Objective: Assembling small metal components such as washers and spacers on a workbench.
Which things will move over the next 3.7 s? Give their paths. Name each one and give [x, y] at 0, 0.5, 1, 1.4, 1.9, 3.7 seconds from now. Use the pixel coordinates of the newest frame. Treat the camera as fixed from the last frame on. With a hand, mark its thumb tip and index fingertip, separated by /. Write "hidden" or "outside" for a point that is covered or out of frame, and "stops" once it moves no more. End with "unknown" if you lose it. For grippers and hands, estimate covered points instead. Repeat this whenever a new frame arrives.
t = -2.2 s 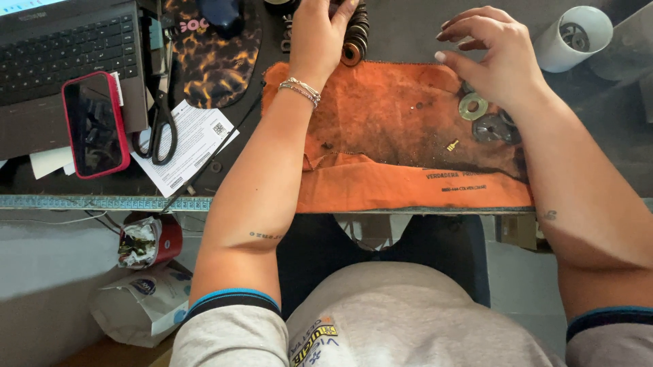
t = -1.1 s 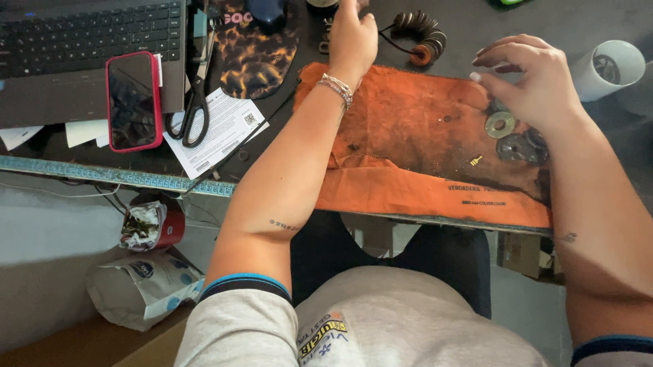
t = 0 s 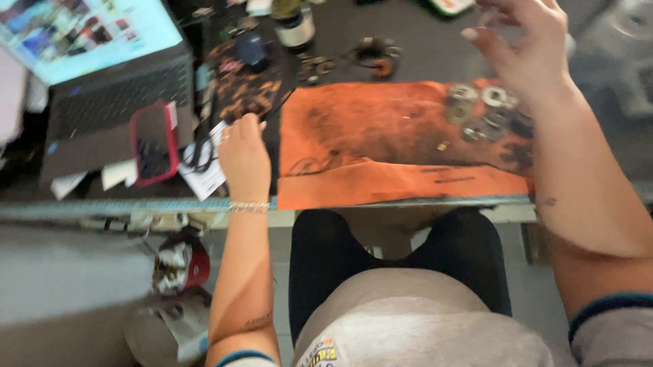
black zip tie: [270, 110] [343, 82] [435, 47] [488, 1] [454, 15] hidden
left hand: [263, 124]/[258, 128] [436, 88]/[445, 79] [432, 51]/[424, 24] [454, 114]/[454, 85] [471, 132]/[476, 117] [446, 82]/[459, 61]
right hand: [465, 35]/[478, 12] [490, 98]/[454, 65] [463, 54]/[441, 34] [512, 2]/[508, 3] [490, 14]/[489, 18] [508, 11]/[518, 37]

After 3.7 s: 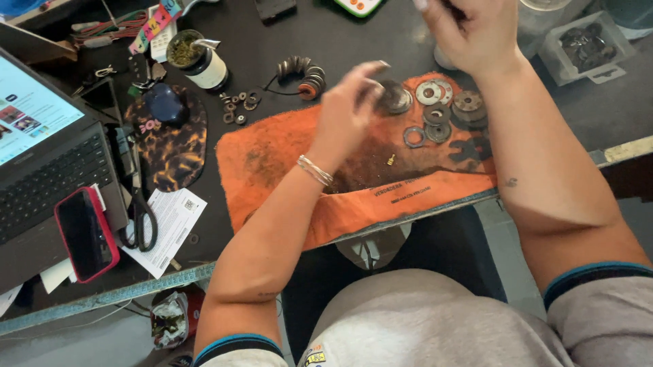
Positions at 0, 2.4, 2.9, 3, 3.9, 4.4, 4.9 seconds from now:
dark metal disc washer: hidden [431, 92] [320, 1] [331, 6] hidden hidden hidden
left hand: [377, 91]/[384, 68] [406, 133]/[427, 96] [307, 25]/[304, 4] [320, 28]/[318, 9] [405, 87]/[393, 28] [397, 101]/[412, 67] [402, 109]/[419, 64]
right hand: [419, 5]/[437, 30] outside/[487, 0] [390, 38]/[397, 63] [383, 44]/[392, 68] outside outside/[460, 1] outside/[459, 3]

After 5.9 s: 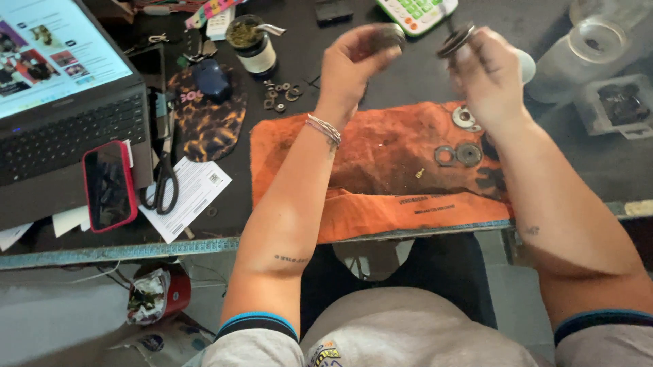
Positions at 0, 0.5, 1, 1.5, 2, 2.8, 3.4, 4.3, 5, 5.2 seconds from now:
black zip tie: [450, 24] [405, 48] [402, 52] [399, 53] [395, 61] [387, 72] [390, 66] hidden [389, 57] [383, 62]
dark metal disc washer: [456, 39] [419, 62] [415, 67] [414, 70] [410, 75] [400, 84] [399, 76] hidden hidden hidden
stack of steel washers: [388, 38] [369, 23] [374, 25] [373, 30] [366, 50] [369, 46] [378, 42] [402, 55] [393, 72] [391, 76]
left hand: [400, 54]/[391, 29] [387, 37]/[367, 10] [392, 41]/[371, 15] [384, 41]/[366, 25] [349, 41]/[360, 40] [346, 38]/[364, 37] [358, 32]/[373, 27] [386, 38]/[406, 36] [358, 25]/[372, 27] [354, 23]/[371, 28]
right hand: [460, 46]/[454, 65] [425, 66]/[427, 87] [422, 70]/[424, 93] [421, 71]/[424, 96] [417, 75]/[421, 98] [407, 85]/[412, 107] [403, 82]/[404, 99] [410, 80]/[413, 95] [405, 82]/[402, 96] [403, 85]/[397, 98]

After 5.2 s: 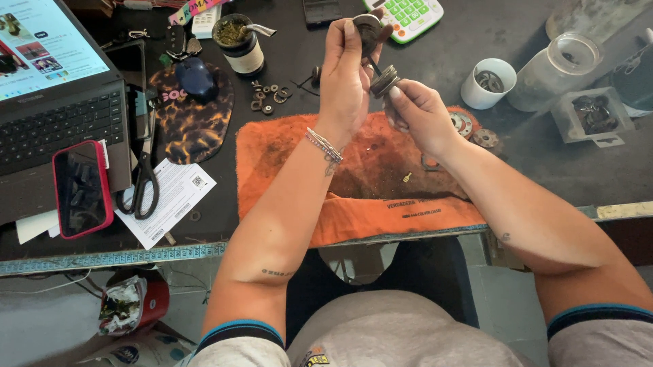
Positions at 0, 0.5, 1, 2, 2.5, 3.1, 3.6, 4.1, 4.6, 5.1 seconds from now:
black zip tie: [374, 66] hidden hidden [416, 123] [411, 123] [403, 133] [405, 137] [403, 149] [402, 129] [401, 107]
stack of steel washers: [384, 81] [396, 67] [394, 75] [398, 143] [397, 135] [377, 143] [377, 146] stops
silver perforated ring washer: [459, 124] [459, 124] [459, 124] [459, 124] [459, 124] [453, 122] [449, 122] [427, 121] [422, 119] [418, 124]
left hand: [348, 26]/[364, 32] [377, 40]/[394, 17] [388, 41]/[397, 19] [419, 110]/[416, 115] [431, 102]/[421, 109] [417, 124]/[408, 119] [419, 127]/[406, 124] [420, 148]/[407, 137] [415, 151]/[405, 144] [407, 140]/[404, 132]
right hand: [394, 90]/[388, 103] [406, 81]/[397, 93] [397, 94]/[396, 98] [427, 104]/[435, 106] [440, 105]/[442, 84] [455, 139]/[449, 116] [452, 136]/[447, 123] [426, 130]/[426, 111] [416, 134]/[414, 107] [415, 122]/[423, 105]

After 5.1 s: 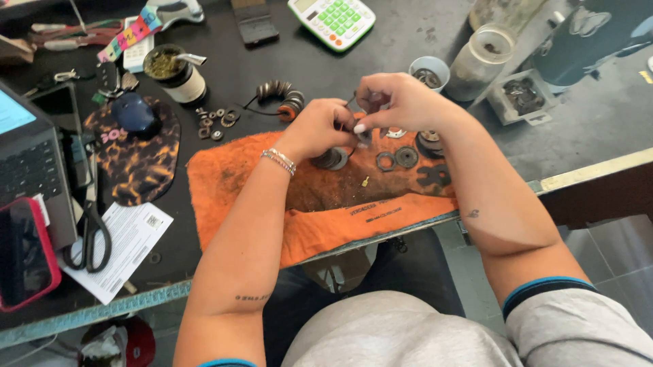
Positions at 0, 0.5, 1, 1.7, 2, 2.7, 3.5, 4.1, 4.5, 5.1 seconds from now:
black zip tie: [346, 115] [342, 94] [339, 91] [356, 125] [359, 119] [364, 126] [373, 136] [363, 108] [361, 108] [375, 141]
stack of steel washers: [330, 159] [328, 157] [329, 157] [343, 147] [338, 152] [331, 161] [339, 162] [345, 165] stops
silver perforated ring washer: [361, 131] [351, 129] [348, 131] hidden hidden hidden hidden hidden hidden hidden
rusty perforated disc: [430, 137] [430, 137] [430, 137] [430, 137] [430, 137] [438, 129] [413, 138] [388, 146] [391, 157] hidden
left hand: [358, 146]/[354, 138] [357, 145]/[345, 138] [354, 150]/[346, 140] [361, 132]/[364, 130] [368, 131]/[353, 143] [365, 145]/[362, 135] [374, 153]/[371, 143] [377, 155]/[376, 148] [376, 168]/[379, 148] [379, 152]/[373, 145]
right hand: [361, 128]/[366, 110] [359, 129]/[358, 119] [354, 134]/[357, 124] [362, 110]/[370, 106] [377, 111]/[371, 88] [427, 139]/[424, 122] [386, 141]/[393, 118] [377, 156]/[389, 113] [382, 144]/[386, 130] [396, 139]/[410, 115]

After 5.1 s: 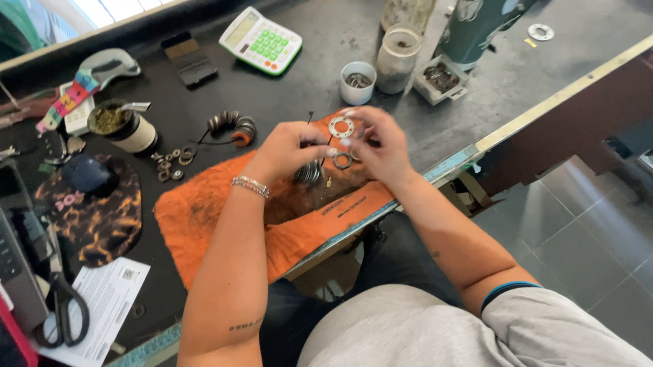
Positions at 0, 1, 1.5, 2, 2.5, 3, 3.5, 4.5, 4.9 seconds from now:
black zip tie: [326, 145] [326, 139] [330, 141] [331, 141] [331, 141] [328, 141] [326, 139] [309, 120] [310, 119]
small brown washer: hidden [382, 128] [394, 114] [369, 154] hidden hidden hidden hidden hidden
large dark flat disc: hidden [378, 135] [378, 135] [375, 155] [362, 180] stops
dark round washer: hidden hidden hidden hidden [380, 134] [381, 133] [374, 104] hidden hidden
thin hexagonal lock ring: [343, 160] [343, 160] [343, 160] [343, 160] [343, 160] [343, 160] [343, 160] [341, 140] hidden
left hand: [333, 154]/[327, 149] [330, 151]/[327, 147] [334, 152]/[325, 157] [334, 154]/[332, 149] [334, 154]/[331, 149] [332, 153]/[330, 149] [330, 151]/[317, 158] [331, 151]/[326, 146] [330, 149]/[306, 156]
right hand: [344, 138]/[349, 114] [389, 147]/[391, 100] [400, 130]/[408, 95] [372, 173]/[373, 131] [388, 142]/[391, 116] [382, 140]/[382, 125] [356, 118]/[362, 93] [342, 155]/[334, 124] [350, 101]/[340, 51]

